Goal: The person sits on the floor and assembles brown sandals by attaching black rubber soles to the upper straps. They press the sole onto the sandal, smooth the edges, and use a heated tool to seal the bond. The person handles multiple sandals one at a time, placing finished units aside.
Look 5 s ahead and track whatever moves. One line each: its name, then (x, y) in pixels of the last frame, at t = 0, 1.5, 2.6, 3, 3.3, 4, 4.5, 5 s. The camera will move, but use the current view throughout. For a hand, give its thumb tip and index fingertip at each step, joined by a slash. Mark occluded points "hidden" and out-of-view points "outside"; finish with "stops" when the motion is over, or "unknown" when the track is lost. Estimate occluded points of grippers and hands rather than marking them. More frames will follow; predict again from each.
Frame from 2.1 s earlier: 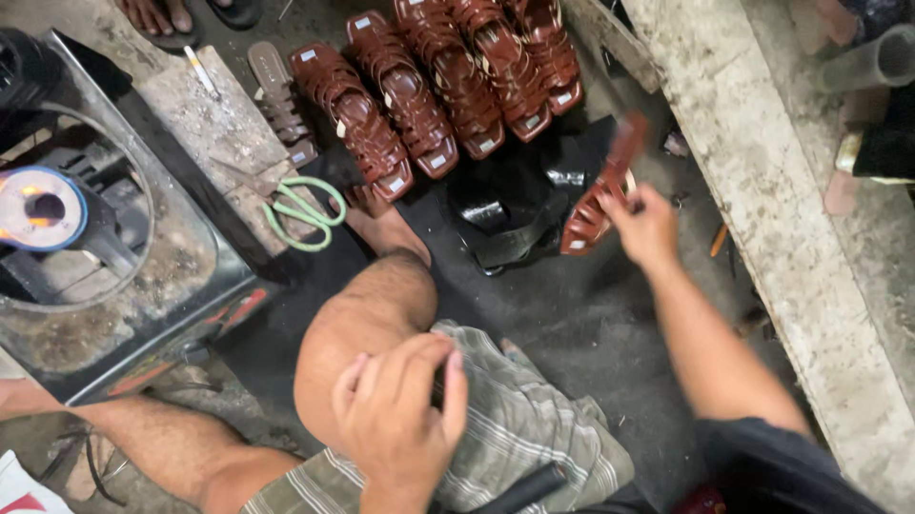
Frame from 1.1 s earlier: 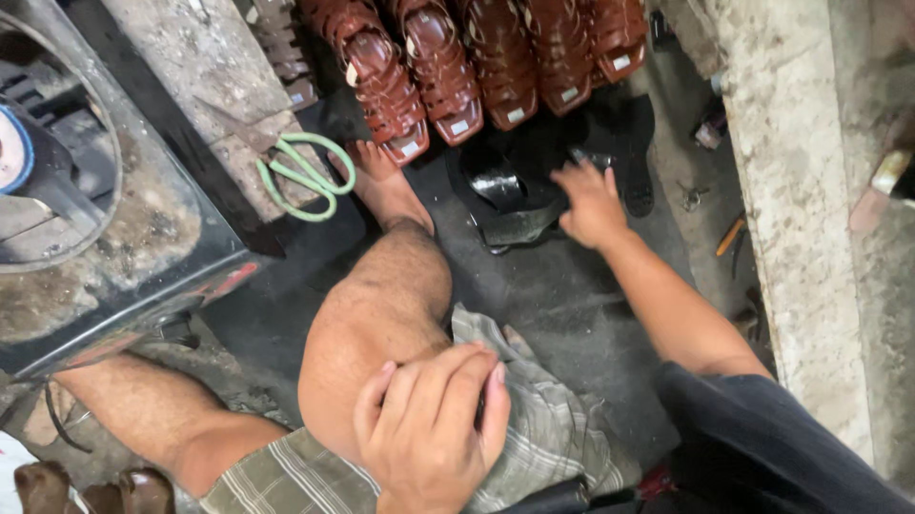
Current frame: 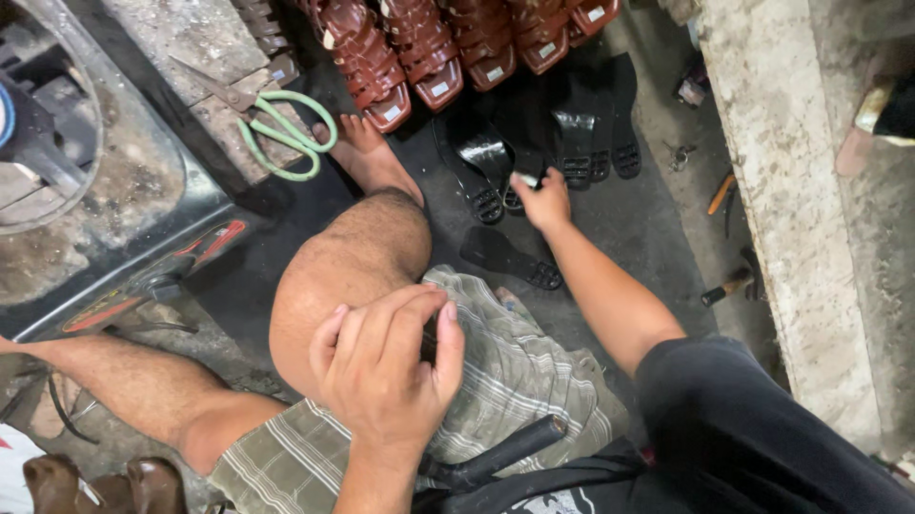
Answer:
black rubber sole: (523, 160) (499, 178) (483, 236) (481, 224) (495, 225) (507, 208) (519, 248) (545, 334)
black rubber sole: (482, 157) (465, 193) (470, 241) hidden hidden hidden hidden hidden
left hand: (446, 301)/(436, 300) (442, 296)/(432, 294) (444, 301)/(435, 296) (440, 306)/(430, 303) (464, 318)/(454, 317) (537, 307)/(527, 302) (540, 309)/(527, 309) (478, 365)/(395, 295)
right hand: (512, 181)/(542, 171) (499, 203)/(501, 188) (486, 221)/(479, 237) (497, 198)/(494, 207) (490, 177)/(491, 188) (500, 149)/(501, 166) (519, 159)/(516, 173) (608, 233)/(558, 214)

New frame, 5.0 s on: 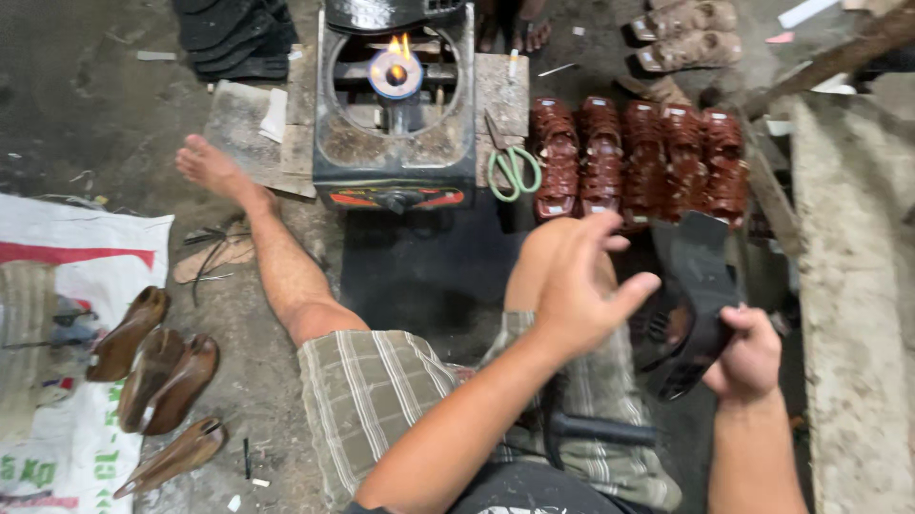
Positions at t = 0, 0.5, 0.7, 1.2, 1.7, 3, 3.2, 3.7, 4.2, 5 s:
black rubber sole: (696, 303) (451, 401) (446, 450) (429, 382) (407, 181) (396, 132) stops
black rubber sole: hidden hidden hidden hidden hidden hidden hidden hidden (654, 299) (655, 325)
left hand: (652, 292)/(621, 230) (425, 372)/(404, 316) (373, 418)/(377, 362) (382, 371)/(379, 337) (349, 196)/(333, 179) (347, 347)/(327, 340) (346, 353)/(328, 347) (326, 359)/(309, 354) (581, 262)/(581, 226) (618, 226)/(606, 214)
right hand: (721, 309)/(683, 288) (533, 386)/(516, 370) (482, 392)/(472, 372) (514, 349)/(514, 323) (483, 173)/(491, 160) (487, 177)/(492, 137) (483, 172)/(489, 126) (486, 192)/(509, 135) (616, 322)/(642, 321) (650, 319)/(665, 321)

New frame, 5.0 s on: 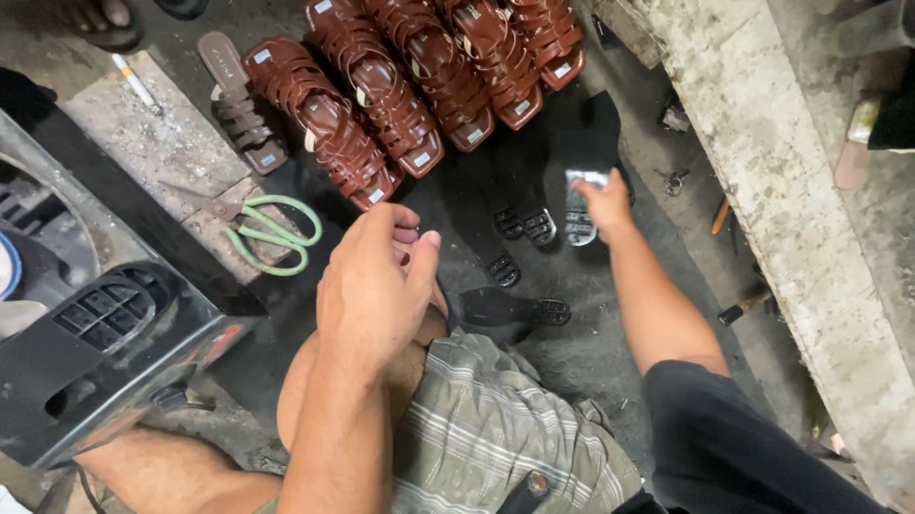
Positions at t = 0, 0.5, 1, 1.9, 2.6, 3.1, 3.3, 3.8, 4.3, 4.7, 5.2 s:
black rubber sole: (582, 183) (546, 212) (496, 229) (293, 199) (348, 276) (298, 292) (301, 314) (249, 399) outside outside outside
black rubber sole: (529, 193) hidden hidden (523, 182) (568, 208) stops
black rubber sole: (496, 193) (496, 193) (496, 193) (496, 193) (487, 199) (482, 203) (501, 231) (511, 249) (530, 282) outside outside
left hand: (431, 239)/(409, 227) (439, 246)/(415, 230) (430, 247)/(405, 232) (402, 217)/(364, 210) (420, 239)/(381, 224) (407, 241)/(368, 225) (402, 236)/(371, 217) (375, 241)/(373, 215) (315, 280)/(351, 248) outside/(379, 510) outside
right hand: (573, 180)/(590, 168) (541, 214)/(540, 198) (494, 230)/(494, 223) (500, 226)/(533, 213) (555, 230)/(558, 234) (484, 234)/(511, 208) (514, 244)/(523, 228) (458, 241)/(457, 213) (543, 305)/(565, 247) outside/(450, 513) outside

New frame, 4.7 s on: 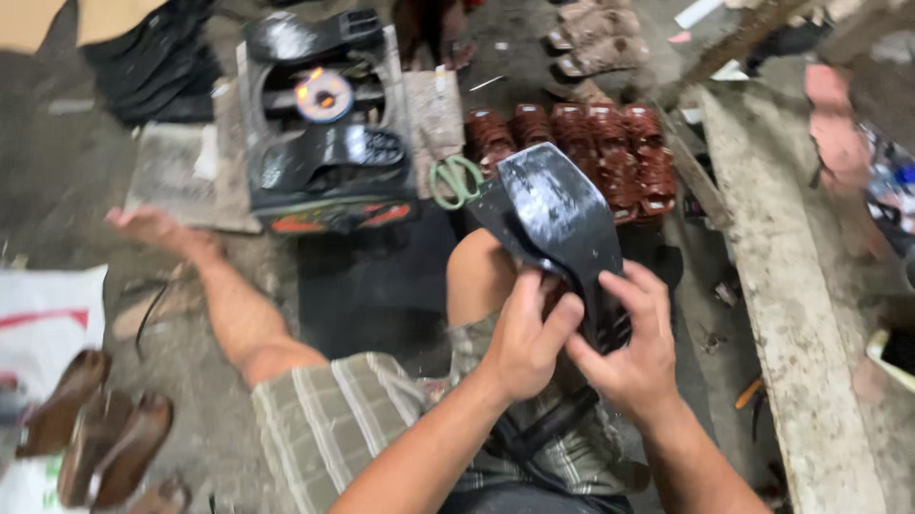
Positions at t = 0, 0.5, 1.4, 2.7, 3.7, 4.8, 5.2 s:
black rubber sole: (518, 236) (428, 324) (345, 351) (351, 166) (368, 142) stops
black rubber sole: (569, 236) (429, 395) outside (333, 148) (356, 197) (322, 137) (312, 101)
black-handled hammer: (550, 425) (550, 425) (550, 425) (550, 425) (562, 461) hidden hidden
left hand: (573, 299)/(566, 254) (458, 383)/(411, 318) (350, 470)/(358, 355) (319, 204)/(282, 182) (507, 467)/(510, 417) (318, 174)/(312, 126) (292, 128)/(281, 112)
right hand: (569, 338)/(609, 276) (541, 401)/(550, 307) (471, 446)/(444, 389) (405, 127)/(435, 122) (571, 471)/(589, 454) (364, 172)/(364, 134) (371, 140)/(366, 114)

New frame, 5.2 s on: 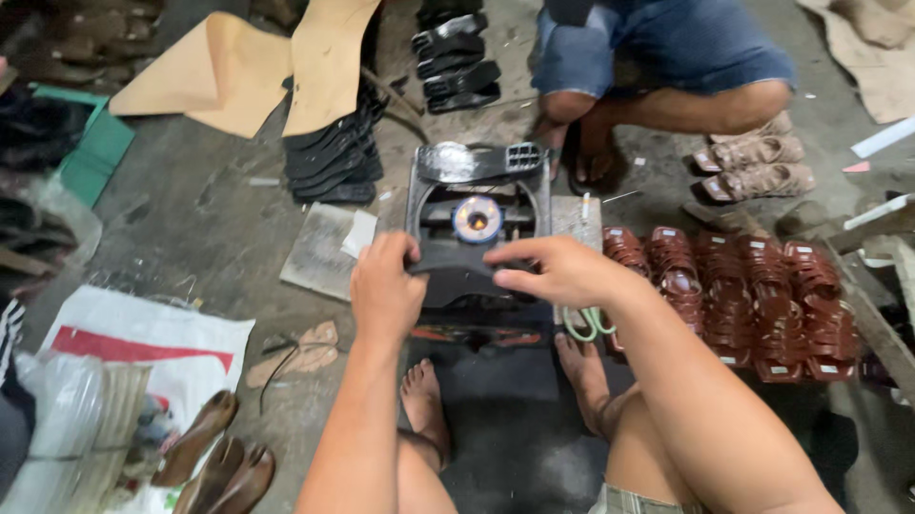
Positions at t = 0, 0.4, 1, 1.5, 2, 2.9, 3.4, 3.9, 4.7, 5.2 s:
black rubber sole: (460, 264) (495, 205) (503, 221) (478, 241) (430, 231) (622, 448) (653, 457) stops
brown sandal upper with tan underside: hidden hidden hidden hidden hidden outside outside (596, 328) (404, 214) (506, 216)
left hand: (422, 271)/(416, 257) (432, 250)/(409, 215) (446, 270)/(433, 242) (440, 286)/(426, 262) (410, 272)/(392, 251) (600, 413)/(598, 380) (662, 452)/(693, 384) (623, 425)/(600, 312) (567, 347)/(550, 311) (569, 346)/(541, 301)
right hand: (497, 291)/(492, 264) (535, 238)/(550, 190) (545, 245)/(552, 196) (539, 248)/(537, 194) (581, 200)/(601, 154) outside outside (662, 374)/(653, 332) (435, 205)/(431, 193) (529, 210)/(522, 197)

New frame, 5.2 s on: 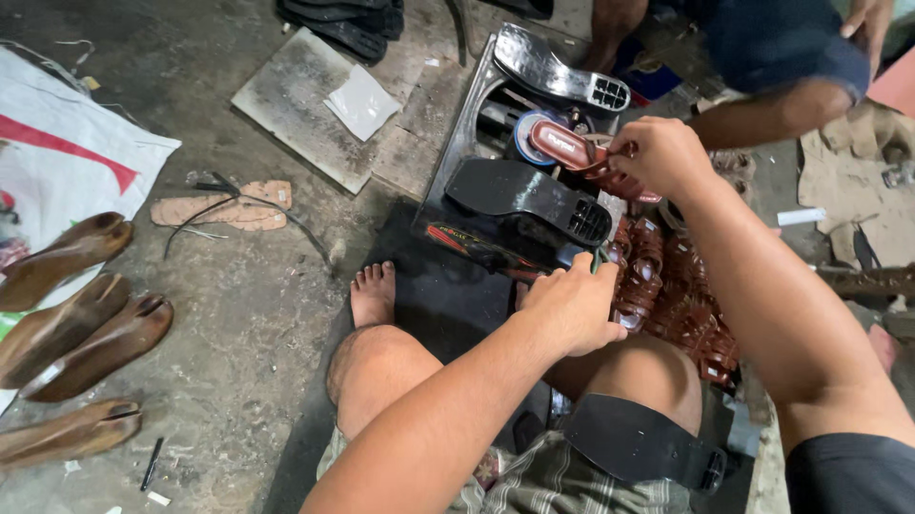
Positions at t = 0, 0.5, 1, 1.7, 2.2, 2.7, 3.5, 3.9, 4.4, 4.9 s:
black rubber sole: (640, 443) (640, 443) (640, 443) (622, 446) outside outside outside outside outside outside
brown sandal upper with tan underside: (593, 160) (631, 367) (546, 479) outside outside outside outside outside outside (674, 471)
left hand: (619, 334)/(602, 274) (609, 299)/(627, 244) (552, 430)/(548, 377) (532, 454)/(534, 414) (539, 478)/(549, 421) outside/(589, 467) outside/(621, 501) outside/(615, 506) outside/(596, 499) outside/(525, 459)
right hand: (615, 163)/(616, 145) (664, 339)/(639, 322) outside (680, 472)/(683, 451) outside outside outside/(617, 508) outside/(617, 506) outside/(605, 505) outside/(757, 490)

